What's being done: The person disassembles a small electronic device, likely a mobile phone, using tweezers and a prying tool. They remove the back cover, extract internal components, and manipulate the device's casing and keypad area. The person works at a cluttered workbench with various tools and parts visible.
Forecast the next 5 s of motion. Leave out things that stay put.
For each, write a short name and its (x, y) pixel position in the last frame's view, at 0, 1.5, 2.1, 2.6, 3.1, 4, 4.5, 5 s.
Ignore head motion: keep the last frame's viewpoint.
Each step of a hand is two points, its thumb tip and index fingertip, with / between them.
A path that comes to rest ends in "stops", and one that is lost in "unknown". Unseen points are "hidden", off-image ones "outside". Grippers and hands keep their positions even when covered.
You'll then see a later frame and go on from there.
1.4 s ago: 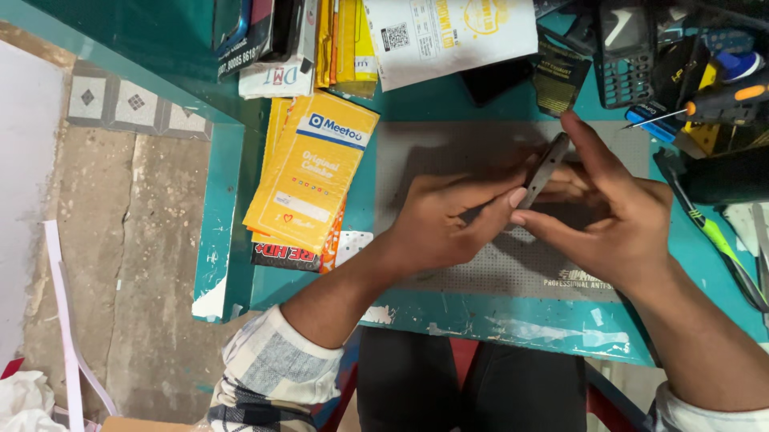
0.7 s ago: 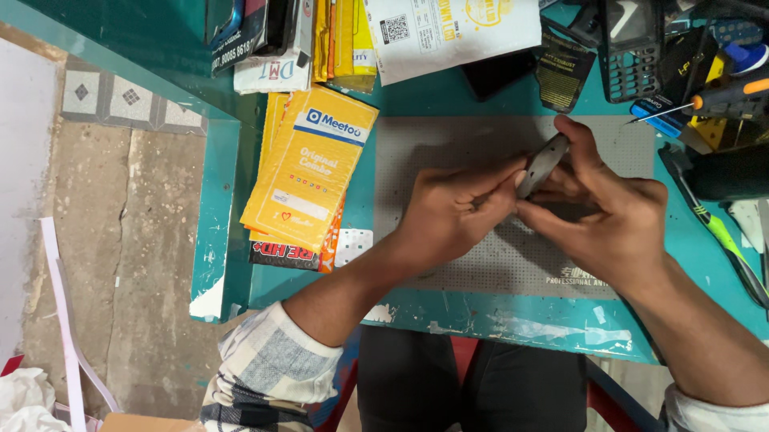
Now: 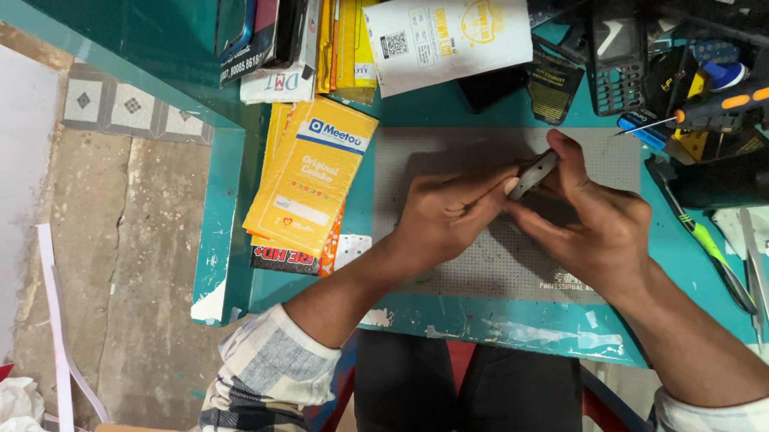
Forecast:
grey keypad mobile phone: (532, 175) (541, 166) (537, 165) (557, 161) (584, 172) (609, 160) (613, 154) (594, 151)
left hand: (506, 193)/(513, 167) (514, 176)/(523, 163) (513, 175)/(521, 165) (524, 167)/(531, 152) (550, 197)/(571, 170) (563, 206)/(581, 175) (560, 193)/(571, 156) (550, 185)/(558, 156)
right hand: (514, 201)/(560, 131) (540, 191)/(566, 127) (549, 190)/(547, 138) (543, 189)/(580, 110) (542, 217)/(600, 118) (570, 206)/(630, 111) (587, 169)/(632, 127) (587, 151)/(625, 116)

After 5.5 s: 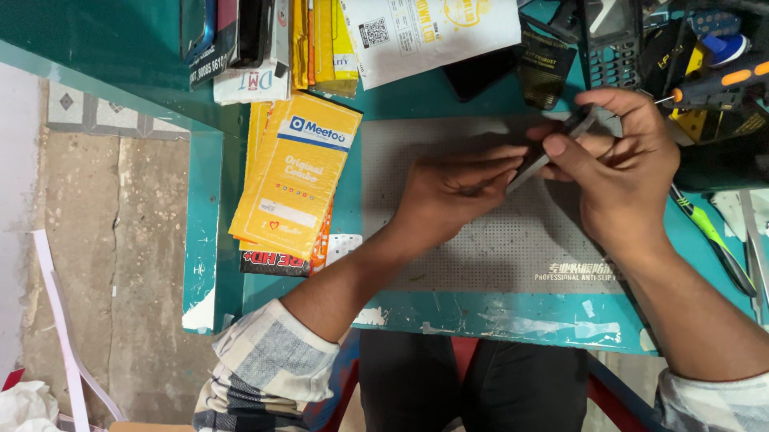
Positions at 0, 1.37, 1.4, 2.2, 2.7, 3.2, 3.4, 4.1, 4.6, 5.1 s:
grey keypad mobile phone: (553, 146) (572, 148) (572, 148) (579, 143) (578, 139) (587, 135) (588, 133) (587, 144) (578, 147) (566, 148)
left hand: (505, 188)/(516, 153) (520, 213)/(532, 188) (520, 214)/(531, 190) (514, 207)/(529, 184) (506, 192)/(519, 171) (509, 188)/(519, 161) (509, 184)/(517, 158) (503, 194)/(513, 176) (506, 192)/(511, 173) (506, 197)/(507, 179)
right hand: (556, 136)/(585, 104) (635, 102)/(581, 112) (633, 103)/(578, 114) (621, 127)/(602, 107) (612, 121)/(594, 116) (600, 124)/(625, 98) (580, 131)/(627, 89) (558, 163)/(637, 113) (555, 163)/(633, 114) (540, 161)/(606, 101)

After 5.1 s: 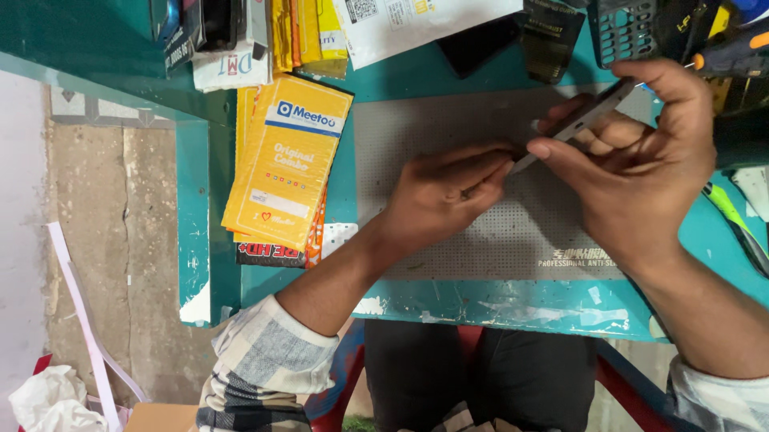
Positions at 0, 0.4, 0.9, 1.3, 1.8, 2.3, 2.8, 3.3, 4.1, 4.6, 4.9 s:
grey keypad mobile phone: (573, 125) (556, 125) (547, 122) (530, 119) (474, 130) (478, 119) (482, 126) (446, 107) (452, 120) (456, 117) (461, 115)
long metal tweezers: outside outside outside outside outside (756, 209) (716, 193) (648, 167) (653, 212) (653, 202) (653, 164)
left hand: (509, 179)/(509, 160) (501, 169)/(507, 149) (501, 165)/(506, 144) (499, 160)/(503, 126) (506, 167)/(507, 71) (484, 140)/(464, 51) (488, 152)/(457, 76) (461, 124)/(403, 97) (468, 138)/(407, 107) (477, 140)/(413, 108) (483, 136)/(419, 103)
right hand: (544, 139)/(617, 71) (533, 143)/(596, 80) (522, 140)/(581, 68) (507, 139)/(558, 40) (514, 174)/(553, 103) (736, 235)/(746, 231) (692, 300)/(716, 277) (569, 154)/(643, 131) (583, 182)/(627, 171) (588, 175)/(636, 166) (588, 147)/(608, 149)

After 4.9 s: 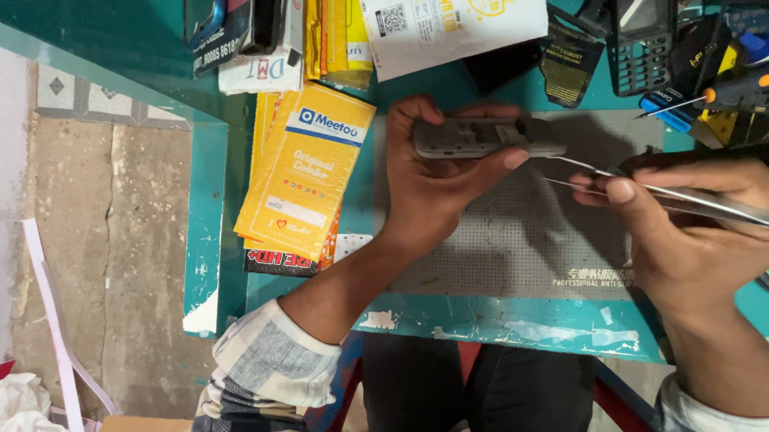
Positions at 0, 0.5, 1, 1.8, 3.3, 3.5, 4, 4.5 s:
grey keypad mobile phone: (489, 138) (495, 134) (495, 131) (496, 128) (478, 97) (514, 123) (516, 128) (510, 122)
long metal tweezers: (685, 198) (673, 223) (643, 218) (673, 209) (690, 227) (664, 238) (660, 237) (662, 222)
left hand: (511, 160)/(446, 124) (509, 150)/(453, 123) (508, 145)/(454, 122) (503, 136)/(457, 110) (464, 101)/(438, 83) (492, 134)/(476, 95) (503, 148)/(483, 112) (501, 125)/(479, 101)
right hand: (619, 177)/(637, 180) (589, 173)/(614, 174) (579, 181)/(615, 180) (587, 172)/(620, 172) (627, 188)/(630, 204) (593, 191)/(605, 191) (577, 188)/(591, 189) (581, 165)/(607, 174)

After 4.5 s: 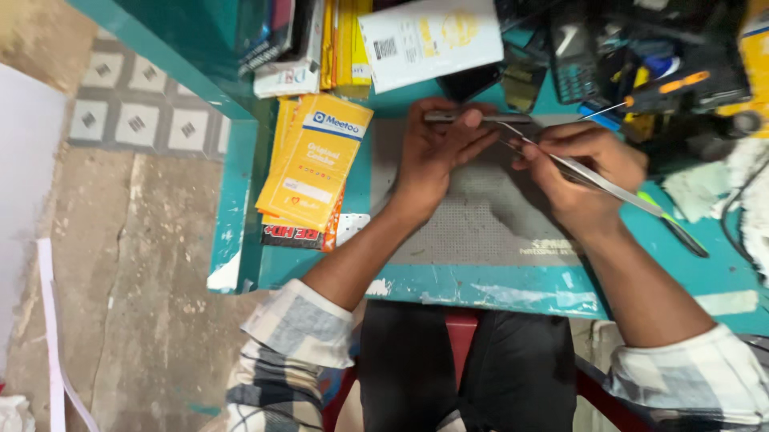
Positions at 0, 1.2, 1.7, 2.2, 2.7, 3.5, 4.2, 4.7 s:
grey keypad mobile phone: (478, 118) (484, 230) (473, 243) (475, 240) (476, 241) (476, 243) (477, 238) (474, 234)
long metal tweezers: (589, 175) (600, 261) (562, 284) (554, 293) (554, 292) (547, 287) (535, 291) (625, 190)
left hand: (470, 118)/(454, 104) (471, 242)/(472, 222) (463, 253)/(467, 233) (466, 251)/(465, 234) (458, 252)/(465, 235) (452, 244)/(440, 246) (458, 242)/(440, 244) (456, 238)/(446, 244)
right hand: (529, 141)/(550, 148) (527, 239)/(531, 237) (498, 253)/(520, 254) (492, 258)/(511, 260) (492, 257)/(511, 258) (487, 255)/(502, 254) (479, 256)/(492, 259) (562, 218)/(590, 199)

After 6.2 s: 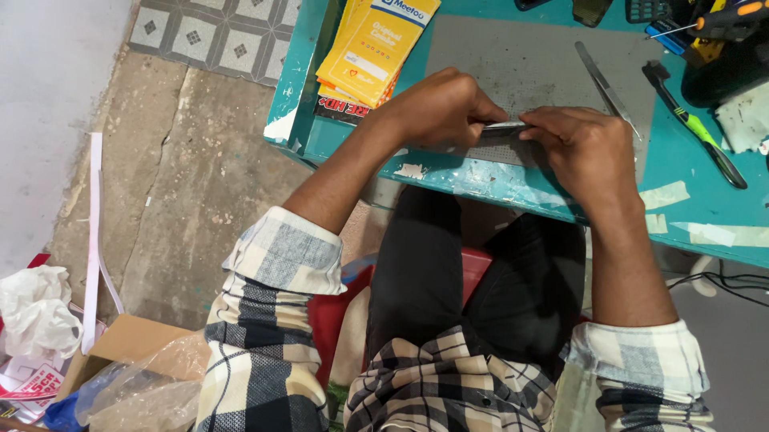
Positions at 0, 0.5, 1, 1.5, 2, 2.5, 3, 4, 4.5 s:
grey keypad mobile phone: (502, 128) (495, 127) (497, 121) (525, 111) (531, 126) (532, 136) (537, 140) (548, 146) (550, 147)
left hand: (469, 132)/(506, 121) (471, 127)/(495, 109) (471, 121)/(485, 99) (523, 88)/(534, 80) (535, 113)/(561, 110) (532, 122)/(551, 124) (534, 131)/(559, 130) (525, 131)/(552, 129) (520, 144)/(547, 123)
right hand: (525, 130)/(529, 119) (528, 123)/(526, 108) (527, 119)/(529, 102) (534, 126)/(542, 110) (535, 136)/(544, 116) (539, 142)/(547, 121) (542, 144)/(549, 123) (557, 151)/(558, 137) (565, 155)/(561, 139)

